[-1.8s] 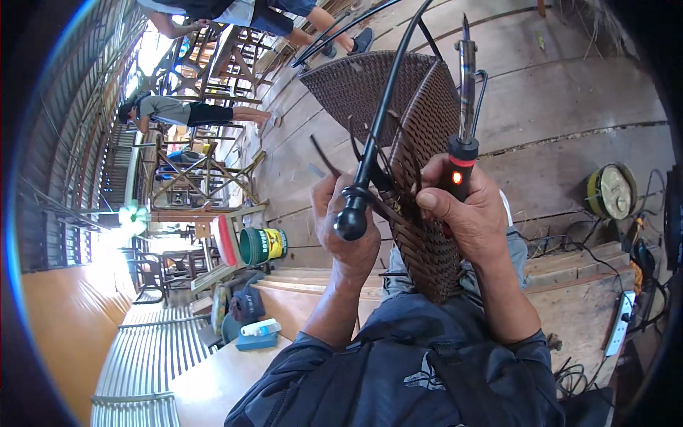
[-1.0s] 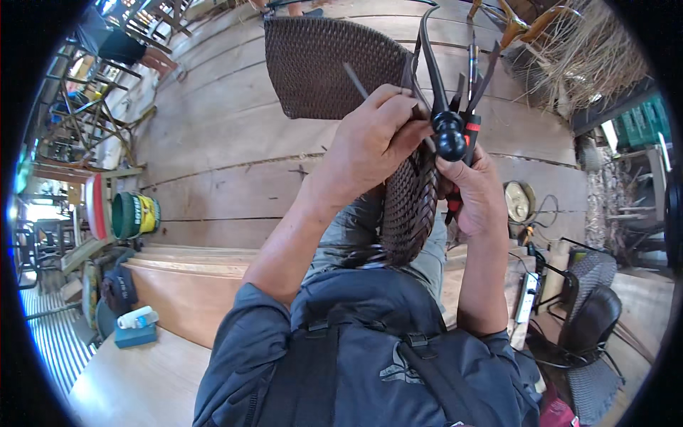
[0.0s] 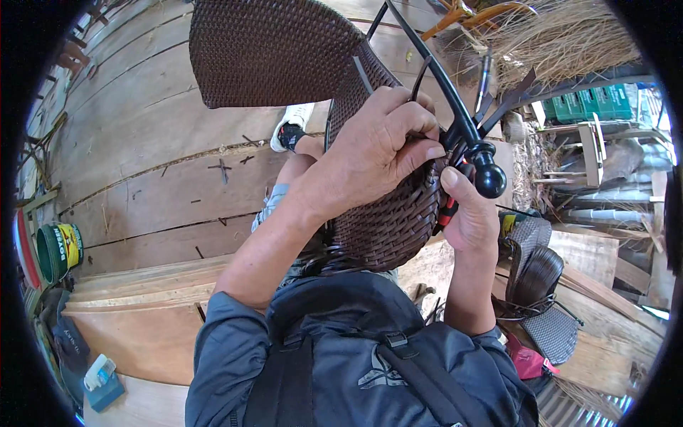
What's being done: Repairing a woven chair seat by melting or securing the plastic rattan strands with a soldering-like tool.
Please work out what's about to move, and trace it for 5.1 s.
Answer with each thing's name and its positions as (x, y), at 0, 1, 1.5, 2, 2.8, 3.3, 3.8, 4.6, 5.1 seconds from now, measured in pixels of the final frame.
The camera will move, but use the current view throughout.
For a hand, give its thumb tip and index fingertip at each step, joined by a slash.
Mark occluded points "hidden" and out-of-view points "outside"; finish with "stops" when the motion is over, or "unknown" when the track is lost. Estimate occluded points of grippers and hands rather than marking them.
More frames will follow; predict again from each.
black and red soldering iron: (477, 112) (479, 154) (480, 152) (523, 248) (516, 246) (512, 244) (519, 248) (524, 243) (524, 247)
brown woven chair with black metal frame: (357, 101) (362, 94) (362, 95) (372, 87) (359, 90) (364, 91) (366, 86) stops
left hand: (433, 152)/(427, 134) (426, 166)/(422, 147) (421, 165)/(421, 146) (419, 161)/(416, 140) stops
right hand: (440, 171)/(444, 158) (463, 177)/(449, 164) (437, 175)/(445, 158) (516, 267)/(511, 255) (520, 272)/(534, 247) (513, 269)/(528, 250) (521, 274)/(541, 258) (534, 273)/(555, 239) (534, 279)/(555, 245)

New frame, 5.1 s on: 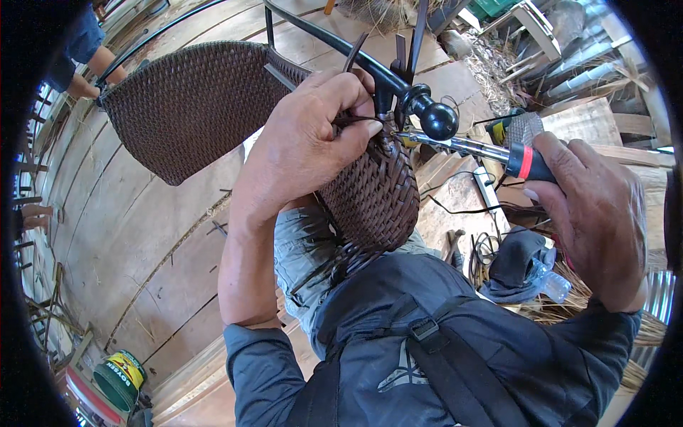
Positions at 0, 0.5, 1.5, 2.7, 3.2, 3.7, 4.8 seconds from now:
black and red soldering iron: (516, 159) (512, 159) (516, 157) (515, 153) (581, 151) (428, 67) (418, 72)
brown woven chair with black metal frame: (277, 96) (275, 99) (277, 96) (281, 91) (279, 91) (275, 94) (288, 86)
right hand: (543, 186)/(547, 141) (539, 187)/(540, 141) (543, 185)/(543, 138) (562, 187)/(566, 144) (568, 183)/(564, 169) (395, 135)/(398, 99) (374, 127)/(396, 111)

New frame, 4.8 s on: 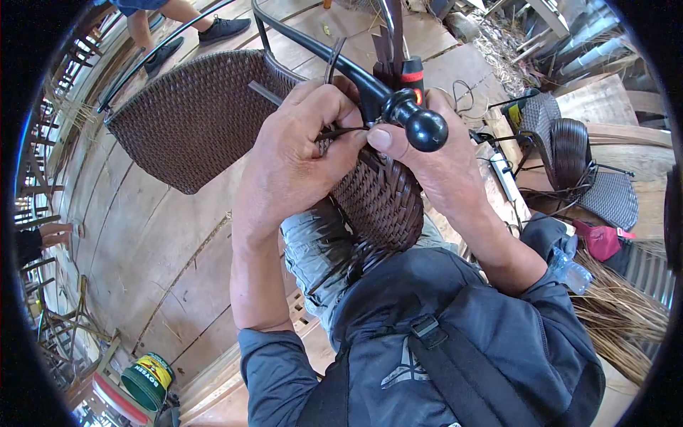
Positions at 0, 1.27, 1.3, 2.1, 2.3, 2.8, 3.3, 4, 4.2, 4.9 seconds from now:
black and red soldering iron: (411, 69) (408, 76) (409, 76) (402, 77) (398, 76) (413, 72) (408, 58) (401, 63) (391, 63) (516, 82)
brown woven chair with black metal frame: (277, 101) (280, 94) (280, 94) (294, 85) (290, 84) (282, 107) (277, 143) (318, 129) (322, 126) (293, 149)
left hand: (354, 140)/(342, 126) (357, 151)/(344, 128) (357, 152)/(344, 128) (350, 150)/(337, 128) (346, 149)/(334, 127) (366, 146)/(348, 110) (361, 132)/(324, 79) (350, 136)/(300, 65) (349, 139)/(295, 67) (353, 128)/(284, 61)
right hand: (369, 135)/(395, 112) (382, 148)/(393, 107) (382, 148)/(393, 108) (386, 133)/(382, 120) (379, 136)/(376, 117) (382, 141)/(390, 106) (379, 119)/(379, 94) (388, 120)/(385, 107) (376, 123)/(376, 110) (517, 107)/(510, 93)

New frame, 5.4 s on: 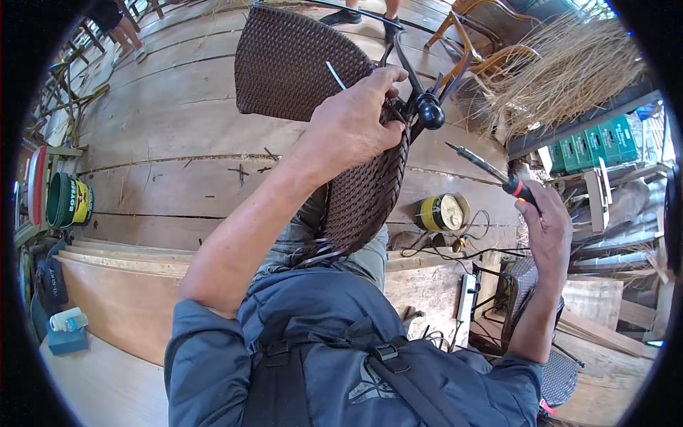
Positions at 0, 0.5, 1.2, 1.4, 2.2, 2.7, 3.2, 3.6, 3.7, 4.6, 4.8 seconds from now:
black and red soldering iron: (512, 185) (506, 160) (500, 152) (500, 151) (503, 150) (506, 150) (504, 151) stops
brown woven chair with black metal frame: (357, 101) (346, 101) (345, 117) (344, 118) (348, 148) stops
left hand: (399, 124)/(399, 77) (392, 123)/(403, 86) (398, 114)/(401, 104) (399, 111)/(402, 102) stops
right hand: (521, 203)/(529, 182) (519, 181)/(527, 154) (517, 173)/(520, 145) (515, 172)/(520, 141) (523, 170)/(525, 141) (526, 171)/(526, 140) (524, 177)/(525, 141) (531, 186)/(532, 145) (530, 186)/(532, 145) (525, 182)/(527, 146) (523, 179)/(525, 144)

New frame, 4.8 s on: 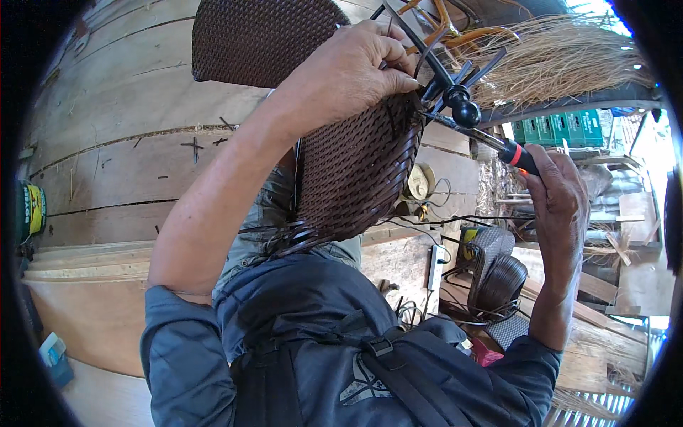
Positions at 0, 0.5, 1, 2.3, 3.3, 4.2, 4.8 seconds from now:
black and red soldering iron: (510, 152) (507, 151) (508, 153) (509, 182) (430, 171) (411, 174) (419, 153)
brown woven chair with black metal frame: (347, 126) (349, 124) (349, 122) (373, 93) (399, 85) (416, 100) (402, 90)
left hand: (413, 90)/(406, 79) (409, 92)/(405, 83) (408, 89)/(401, 81) (349, 102)/(364, 78) (383, 87)/(379, 72) (422, 120)/(393, 68) (368, 111)/(337, 75)
right hand: (526, 176)/(534, 145) (522, 175)/(529, 144) (521, 178)/(531, 147) (515, 205)/(528, 178) (419, 179)/(412, 171) (392, 172)/(384, 170) (414, 161)/(402, 138)

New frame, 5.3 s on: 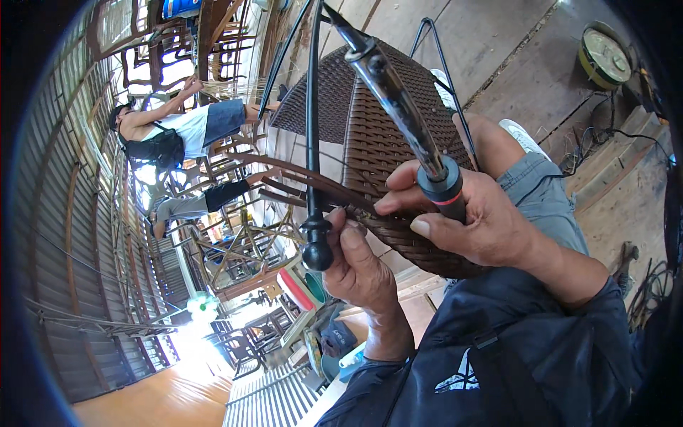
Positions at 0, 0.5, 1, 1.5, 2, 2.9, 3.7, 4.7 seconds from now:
black and red soldering iron: (438, 176) (413, 183) (453, 129) (429, 139) (382, 143) (381, 142) (462, 166) (430, 242)
brown woven chair with black metal frame: (368, 144) (373, 137) (379, 142) (359, 145) (339, 161) (341, 160) (355, 165) (368, 165)
left hand: (341, 233)/(332, 212) (348, 199)/(332, 198) (333, 203)/(337, 207) (343, 201)/(327, 196) (351, 206)/(349, 187) (353, 205)/(315, 185) (435, 229)/(406, 200) (473, 234)/(399, 189)
right hand: (420, 227)/(398, 192) (404, 221)/(381, 187) (425, 176)/(415, 164) (404, 191)/(408, 186) (381, 201)/(391, 187) (373, 194)/(384, 157) (424, 181)/(427, 167) (409, 191)/(418, 176)

